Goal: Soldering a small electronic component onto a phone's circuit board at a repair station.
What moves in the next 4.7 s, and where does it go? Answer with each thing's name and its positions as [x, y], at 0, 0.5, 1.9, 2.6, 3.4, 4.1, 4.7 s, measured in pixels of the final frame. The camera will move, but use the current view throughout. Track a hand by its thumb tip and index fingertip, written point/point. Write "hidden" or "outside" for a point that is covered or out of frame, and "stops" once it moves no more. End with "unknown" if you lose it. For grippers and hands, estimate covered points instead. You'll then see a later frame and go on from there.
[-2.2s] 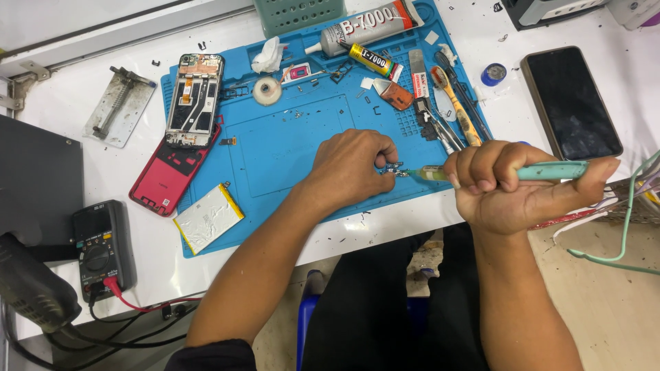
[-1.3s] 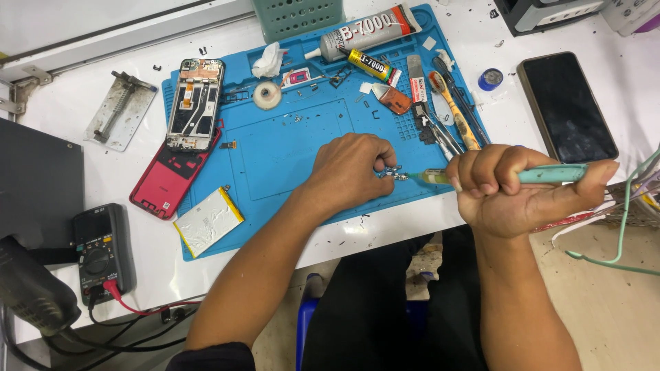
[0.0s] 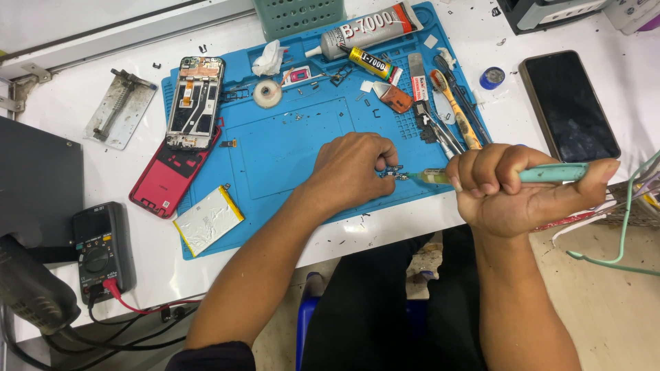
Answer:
flux syringe with teal plunger: [516, 174] [519, 175] [519, 176] [518, 177] [515, 178] [512, 182] [503, 184]
right hand: [609, 179]/[513, 192] [615, 178]/[518, 193] [614, 177]/[519, 193] [612, 178]/[517, 194] [608, 182]/[516, 195] [604, 196]/[511, 197] [590, 197]/[500, 199]

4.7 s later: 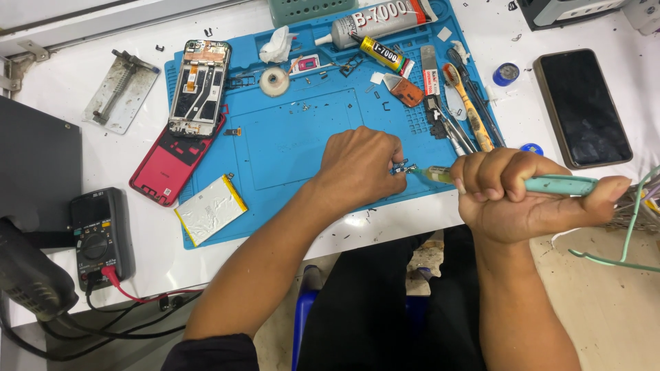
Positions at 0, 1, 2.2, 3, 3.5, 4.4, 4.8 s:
flux syringe with teal plunger: [521, 182] [520, 184] [525, 181] [565, 169] [591, 172] [565, 196] [550, 201]
small circuit board: [402, 167] [402, 167] [402, 167] [403, 167] [408, 152] [427, 159] [427, 156]
left hand: [397, 179]/[396, 165] [398, 179]/[395, 168] [397, 178]/[394, 167] [398, 174]/[397, 165] [390, 159]/[378, 171] [415, 160]/[409, 174] [421, 157]/[418, 172]
right hand: [617, 199]/[515, 198] [619, 198]/[516, 200] [625, 192]/[522, 198] outside/[551, 182] outside/[577, 188] outside/[551, 212] [659, 240]/[537, 215]

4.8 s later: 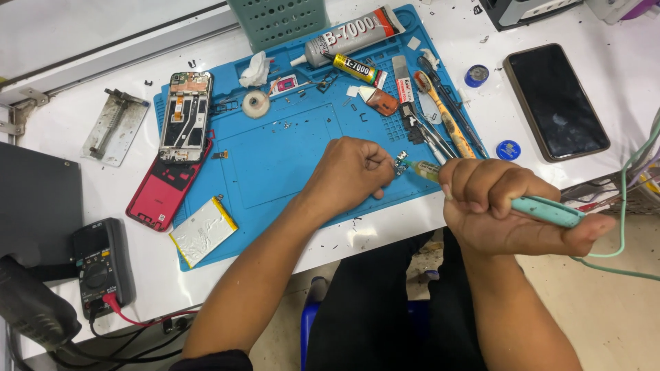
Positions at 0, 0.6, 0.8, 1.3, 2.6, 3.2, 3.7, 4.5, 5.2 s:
flux syringe with teal plunger: [505, 200] [498, 199] [494, 203] [493, 204] [501, 202] [507, 201] [512, 199] [519, 195] [523, 196]
right hand: [601, 231]/[498, 214] [594, 230]/[495, 213] [589, 229]/[491, 216] [585, 230]/[496, 218] [600, 227]/[501, 216] [608, 228]/[503, 213] [614, 230]/[509, 212] [623, 230]/[514, 210] [627, 227]/[516, 210]

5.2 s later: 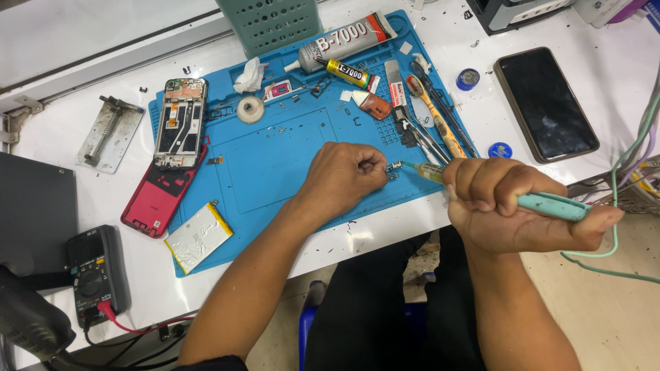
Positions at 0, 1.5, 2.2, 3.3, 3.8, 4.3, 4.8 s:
flux syringe with teal plunger: [511, 197] [520, 183] [460, 189] hidden hidden hidden hidden
small circuit board: [392, 171] [378, 172] hidden [377, 176] stops
left hand: [382, 171]/[384, 182] [365, 170]/[361, 185] [415, 174]/[411, 156] outside outside [195, 95]/[168, 87] [172, 129]/[140, 134]
right hand: [611, 226]/[505, 211] [625, 213]/[514, 204] [441, 194]/[448, 191] [454, 212]/[434, 173] [455, 201]/[433, 166] [458, 198]/[428, 165] [460, 188]/[439, 159]

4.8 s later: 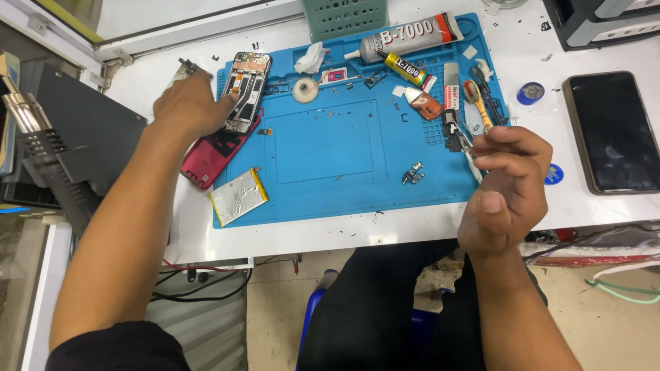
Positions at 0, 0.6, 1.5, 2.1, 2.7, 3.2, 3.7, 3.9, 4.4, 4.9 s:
small circuit board: [412, 174] [412, 174] [412, 174] [427, 180] [441, 180] [425, 179] [419, 180] [417, 185] [409, 189] [402, 180]
metal circuit board holder: [190, 80] [185, 89] [328, 106] [373, 135] [397, 156] stops
left hand: [235, 95]/[207, 95] [196, 94]/[178, 104] [309, 97]/[318, 99] [358, 128]/[369, 132] [383, 152]/[395, 154] [409, 178]/[423, 151] [404, 174]/[417, 164] [400, 175]/[417, 167] [389, 183]/[411, 156] [383, 171]/[402, 141]
right hand: [495, 192]/[479, 163] [495, 186]/[486, 163] [432, 182]/[436, 160] [417, 186]/[433, 168] [456, 183]/[448, 170] [438, 180]/[431, 173] [434, 175]/[424, 172] [437, 173]/[426, 171] [446, 165]/[422, 166] [449, 169]/[422, 163]

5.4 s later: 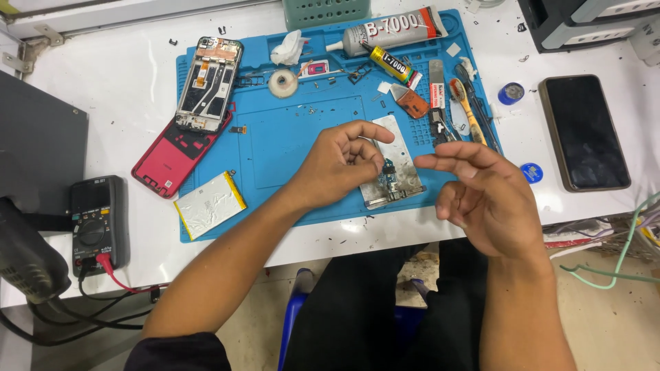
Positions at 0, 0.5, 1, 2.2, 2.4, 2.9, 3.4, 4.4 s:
small crumpled tissue wad: hidden hidden hidden [511, 70] [516, 88] [535, 122] [536, 134] [531, 185]
right hand: [457, 175]/[436, 154] [458, 232]/[436, 190] [512, 79]/[495, 51] [525, 70]/[505, 56] [526, 86]/[522, 73] [537, 138]/[549, 125] [548, 143]/[552, 137] [539, 188]/[539, 175]

